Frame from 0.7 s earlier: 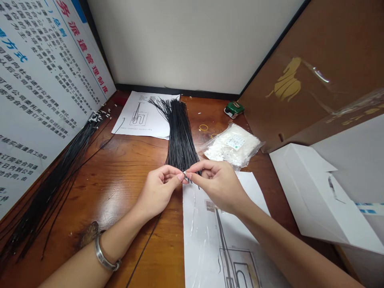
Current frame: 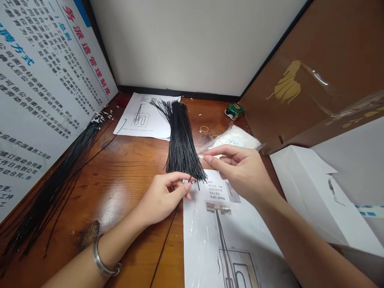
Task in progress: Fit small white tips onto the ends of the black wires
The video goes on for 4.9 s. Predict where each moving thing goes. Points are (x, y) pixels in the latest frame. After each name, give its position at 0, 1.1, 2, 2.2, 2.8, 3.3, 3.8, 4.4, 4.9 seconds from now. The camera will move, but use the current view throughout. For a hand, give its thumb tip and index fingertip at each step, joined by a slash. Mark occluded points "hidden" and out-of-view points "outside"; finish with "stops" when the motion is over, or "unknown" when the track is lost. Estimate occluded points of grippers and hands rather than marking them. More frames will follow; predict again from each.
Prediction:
thin black wire: (165, 243) hidden (186, 200) (188, 195) (191, 184) (169, 200) (172, 217) (165, 234) (158, 234)
left hand: (191, 182)/(193, 179) (189, 172)/(188, 178) (193, 180)/(194, 190) (191, 182)/(190, 188) (187, 174)/(185, 195) (183, 172)/(182, 184) (192, 181)/(187, 191) (190, 182)/(187, 192) (188, 175)/(189, 185)
right hand: (206, 156)/(203, 157) (201, 167)/(206, 175) (190, 201)/(194, 214) (186, 202)/(196, 210) (190, 171)/(189, 170) (182, 186)/(186, 193) (186, 173)/(189, 178) (193, 163)/(194, 167) (188, 173)/(188, 177)

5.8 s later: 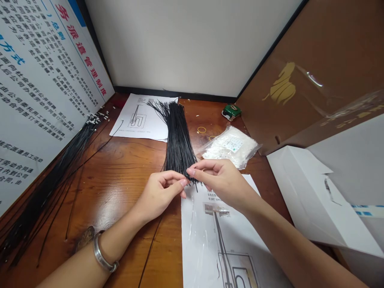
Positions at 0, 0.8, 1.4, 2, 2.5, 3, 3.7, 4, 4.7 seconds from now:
thin black wire: (153, 241) (158, 243) (157, 243) (154, 243) (146, 244) (144, 244) (143, 244) (147, 243) (155, 242)
right hand: (187, 170)/(188, 177) (188, 169)/(188, 177) (187, 172)/(182, 171) (186, 175)/(183, 180) (233, 163)/(225, 164) (236, 164)/(226, 159) (228, 161)/(224, 163) (231, 155)/(226, 158) (190, 171)/(186, 170)

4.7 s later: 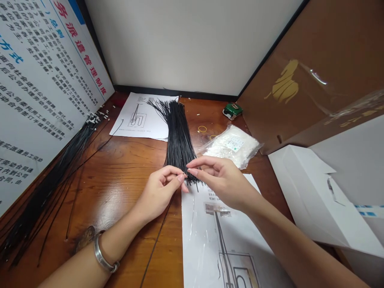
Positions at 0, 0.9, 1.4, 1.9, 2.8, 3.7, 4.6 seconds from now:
small white tip: (187, 167) (185, 171) (185, 174) (185, 176) (184, 175) (186, 173) hidden
left hand: (186, 176)/(185, 180) (186, 176)/(187, 180) (187, 177)/(187, 182) (187, 178)/(188, 184) (186, 176)/(186, 181) (186, 176)/(187, 180) (91, 138)/(92, 130)
right hand: (191, 171)/(187, 169) (188, 172)/(187, 176) (188, 175)/(187, 179) (190, 178)/(187, 182) (187, 176)/(186, 178) (190, 174)/(188, 177) (238, 159)/(230, 159)

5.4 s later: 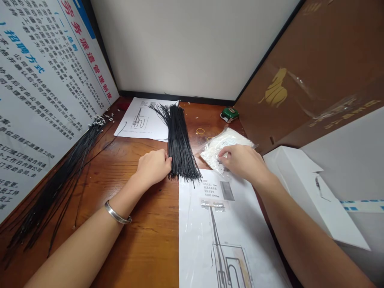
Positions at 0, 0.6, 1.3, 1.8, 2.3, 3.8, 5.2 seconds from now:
thin black wire: hidden (166, 149) (160, 153) (145, 173) (142, 197) (133, 226) (139, 230)
thin black wire: hidden hidden (167, 163) (165, 180) (167, 181) (168, 158) hidden
left hand: (171, 157)/(166, 162) (166, 151)/(164, 160) (160, 170)/(156, 174) (141, 194)/(127, 207) (142, 191)/(137, 202) (148, 180)/(144, 186) (176, 168)/(171, 175)
right hand: (225, 159)/(220, 160) (224, 157)/(221, 159) (225, 154)/(223, 155) (199, 172)/(189, 171) (189, 195)/(165, 186) (194, 192)/(171, 177) (188, 169)/(178, 156)

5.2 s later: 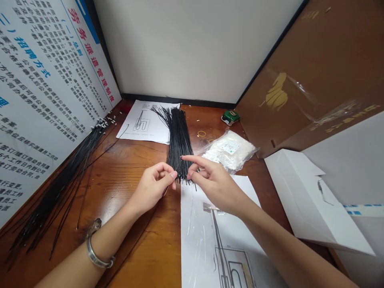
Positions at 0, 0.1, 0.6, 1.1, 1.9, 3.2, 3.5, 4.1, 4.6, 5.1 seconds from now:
thin black wire: (143, 232) (143, 232) (145, 231) (149, 228) (151, 226) (143, 230) stops
small white tip: (181, 157) (183, 154) (176, 163) (179, 166) (182, 171) (183, 174) (182, 176) (183, 174) stops
left hand: (179, 171)/(174, 177) (179, 171)/(174, 177) (179, 168)/(178, 173) (178, 177)/(179, 174) (186, 178)/(182, 179) (184, 177)/(182, 181) (185, 178)/(183, 182) (185, 177)/(184, 180) (183, 175)/(182, 179) (182, 175)/(180, 179)
right hand: (191, 172)/(181, 159) (192, 171)/(183, 156) (187, 179)/(176, 168) (181, 173)/(180, 171) (183, 172)/(183, 175) (185, 175)/(186, 179) (185, 176)/(185, 180) (185, 175)/(186, 179) (185, 173)/(185, 176) (183, 173)/(184, 175)

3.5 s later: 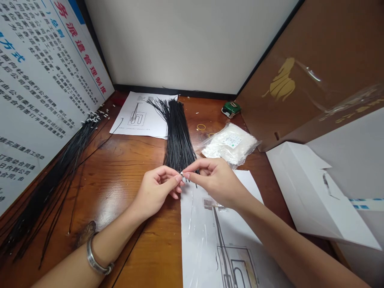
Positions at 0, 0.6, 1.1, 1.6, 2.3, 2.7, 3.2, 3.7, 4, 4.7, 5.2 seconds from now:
left hand: (185, 176)/(182, 181) (185, 176)/(183, 178) (182, 174)/(181, 177) (181, 174)/(179, 177) (181, 173)/(179, 177) (180, 172)/(180, 176) (181, 172)/(179, 176) (182, 174)/(180, 178) (182, 174)/(180, 178) (182, 180)/(188, 176) (98, 132)/(96, 119)
right hand: (185, 174)/(185, 179) (185, 173)/(186, 177) (184, 171)/(185, 174) (183, 171)/(183, 174) (181, 172)/(183, 174) (181, 173)/(181, 176) (184, 171)/(184, 174) (183, 173)/(183, 177) (184, 174)/(183, 177) (207, 149)/(207, 150) (234, 159)/(226, 159)

